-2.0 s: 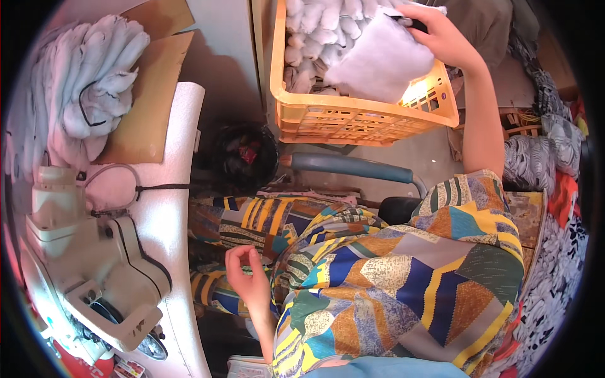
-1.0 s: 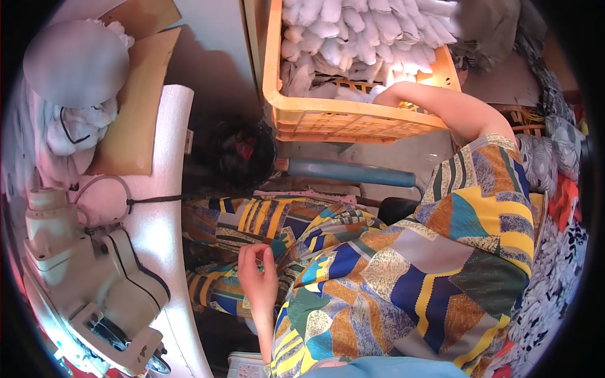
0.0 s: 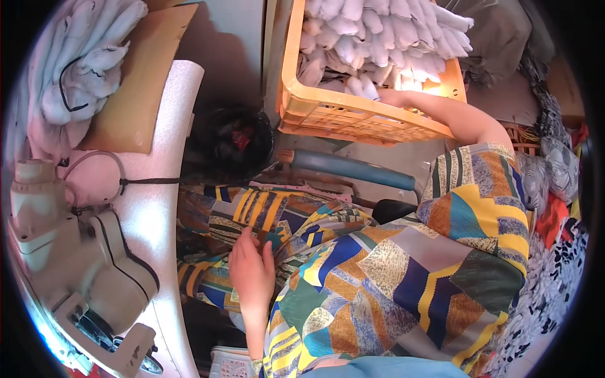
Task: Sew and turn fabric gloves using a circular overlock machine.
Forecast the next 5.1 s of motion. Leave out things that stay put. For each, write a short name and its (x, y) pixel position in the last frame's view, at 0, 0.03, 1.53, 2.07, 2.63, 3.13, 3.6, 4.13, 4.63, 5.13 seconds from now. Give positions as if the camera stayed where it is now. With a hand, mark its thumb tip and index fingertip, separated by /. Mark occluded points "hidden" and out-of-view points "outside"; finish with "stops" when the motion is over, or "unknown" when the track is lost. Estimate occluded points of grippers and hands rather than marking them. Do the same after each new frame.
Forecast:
white fleece glove: (361, 90) (359, 89) (322, 82) (353, 91) (337, 80) (354, 86) hidden hidden hidden hidden
white fleece glove: hidden hidden hidden hidden hidden hidden hidden (85, 55) hidden (177, 196)
left hand: (263, 245)/(249, 229) (263, 245)/(248, 229) (265, 244)/(258, 234) (265, 244)/(259, 235) (288, 248)/(271, 227) (269, 240)/(255, 225) (242, 241)/(241, 240) (237, 237)/(236, 238) (239, 236)/(239, 236) (267, 270)/(217, 247)
right hand: (366, 112)/(361, 98) (367, 111)/(362, 98) (346, 104)/(325, 83) (382, 113)/(366, 86) (326, 98)/(325, 86) (384, 106)/(376, 97) (374, 71)/(375, 69) (58, 67)/(55, 66) unknown

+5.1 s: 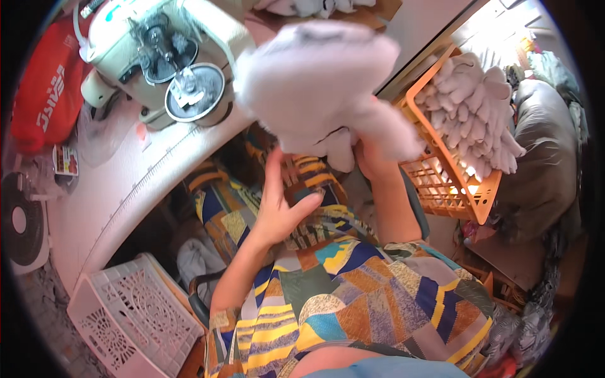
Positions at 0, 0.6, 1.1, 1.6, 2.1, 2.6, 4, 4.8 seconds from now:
white fleece glove: (317, 87) (325, 174) (309, 127) (313, 136) (323, 135) (292, 179) (295, 172) outside
left hand: (312, 189)/(291, 145) (318, 181)/(333, 176) (325, 195)/(289, 146) (288, 166)/(277, 143) (289, 163)/(277, 140) (278, 175)/(274, 159) (288, 190)/(279, 162) (255, 176)/(246, 167)
right hand: (352, 117)/(348, 102) (337, 164)/(318, 134) (320, 169)/(324, 127) (323, 181)/(319, 155) (343, 171)/(345, 151) (440, 174)/(440, 174) (449, 132)/(448, 117) outside

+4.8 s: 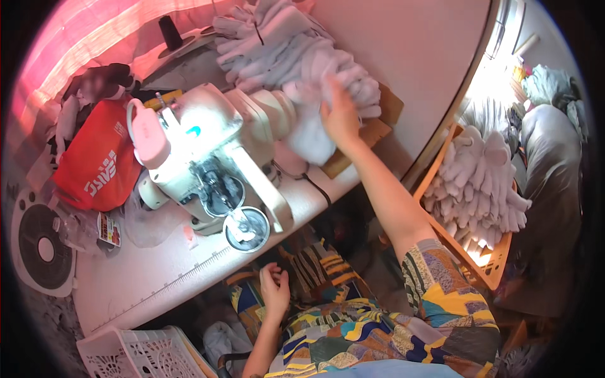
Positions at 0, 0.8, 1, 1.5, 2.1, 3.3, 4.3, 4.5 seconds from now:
tied bundle of white gloves: (260, 33) (260, 33) (250, 31) outside (335, 102) (329, 132) stops
white fleece glove with black inside: hidden hidden hidden hidden hidden (362, 117) (381, 143) (375, 194)
left hand: (284, 274)/(276, 267) (292, 277)/(285, 268) (292, 277)/(285, 267) (294, 277)/(288, 267) (292, 280)/(287, 271) (289, 284)/(285, 275) (295, 285)/(293, 274) (325, 290)/(312, 264)
right hand: (328, 105)/(330, 78) (282, 50)/(274, 28) (274, 28)/(247, 7) outside (354, 136)/(351, 118) (354, 177)/(362, 145) (401, 139)/(413, 120) (386, 225)/(396, 213)

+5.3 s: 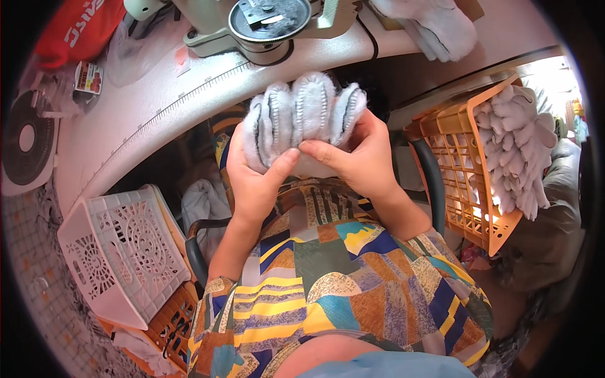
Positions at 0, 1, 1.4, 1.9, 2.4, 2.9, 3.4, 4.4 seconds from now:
white fleece glove with black inside: (302, 123) (328, 175) (340, 172) (345, 128) (330, 151) (340, 136) (348, 116) (342, 165)
left hand: (294, 151)/(263, 109) (326, 170)/(306, 145) (324, 182)/(322, 149) (304, 156)/(315, 129) (348, 200)/(364, 190) (311, 156)/(302, 133) (328, 161)/(339, 146) (343, 208)/(338, 128)
right hand: (306, 146)/(315, 104) (352, 169)/(350, 175) (360, 157)/(342, 152) (355, 174)/(351, 150) (361, 144)/(372, 129) (338, 186)/(349, 178) (368, 110)/(377, 83) (375, 126)/(346, 102)

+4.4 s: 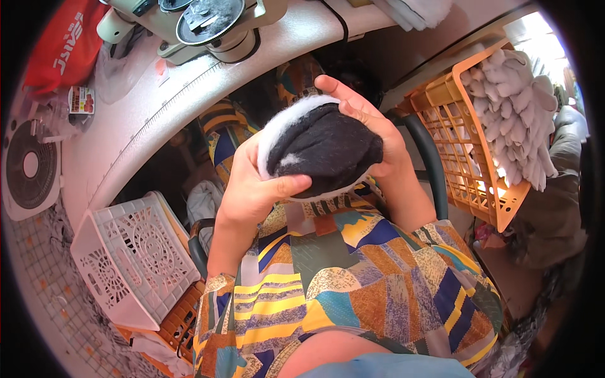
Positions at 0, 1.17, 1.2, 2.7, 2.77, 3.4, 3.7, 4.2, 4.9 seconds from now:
white fleece glove with black inside: (317, 146) (299, 131) (304, 126) (300, 137) (304, 138) (273, 144) (290, 123) (297, 130) (297, 137)
left hand: (315, 190)/(310, 111) (312, 146)/(292, 146) (313, 151)/(296, 151) (307, 153)/(297, 133) (310, 158)/(301, 138) (263, 121)/(255, 102) (291, 134)/(272, 128) (292, 139)/(283, 125) (279, 117)/(272, 83)
right hand: (344, 102)/(314, 84) (299, 112)/(308, 102) (301, 103)/(309, 87) (297, 112)/(288, 90) (293, 108)/(288, 86) (291, 171)/(247, 94) (292, 109)/(303, 65) (293, 124)/(284, 98) (309, 144)/(282, 86)

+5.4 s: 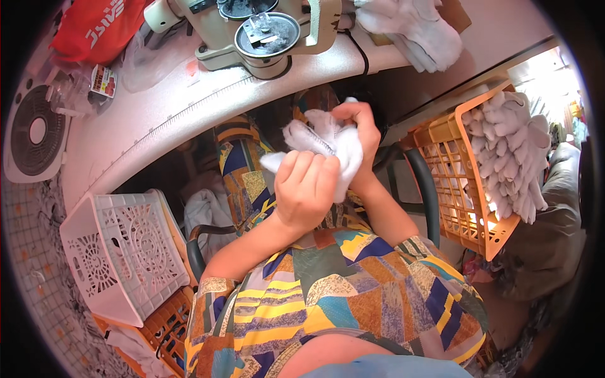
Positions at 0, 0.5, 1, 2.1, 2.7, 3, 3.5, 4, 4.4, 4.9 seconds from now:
white fleece glove with black inside: (326, 149) (335, 144) (318, 140) (301, 126) (325, 138) (325, 148) (347, 127) (358, 106) (372, 114) (365, 126)
left hand: (327, 169)/(325, 154) (332, 159)/(332, 143) (305, 137)/(299, 117) (339, 159)/(342, 144) (304, 148)/(306, 136) (322, 125)/(322, 115) (331, 150)/(330, 143) (380, 149)/(383, 139) (378, 159)/(381, 153) (376, 175)/(378, 171)
right hand: (326, 128)/(340, 106) (331, 138)/(341, 111) (318, 145)/(319, 95) (322, 147)/(326, 119) (320, 139)/(325, 97) (334, 143)/(328, 69) (340, 119)/(351, 102) (375, 146)/(371, 135) (384, 116)/(370, 91) (365, 108)/(353, 81)

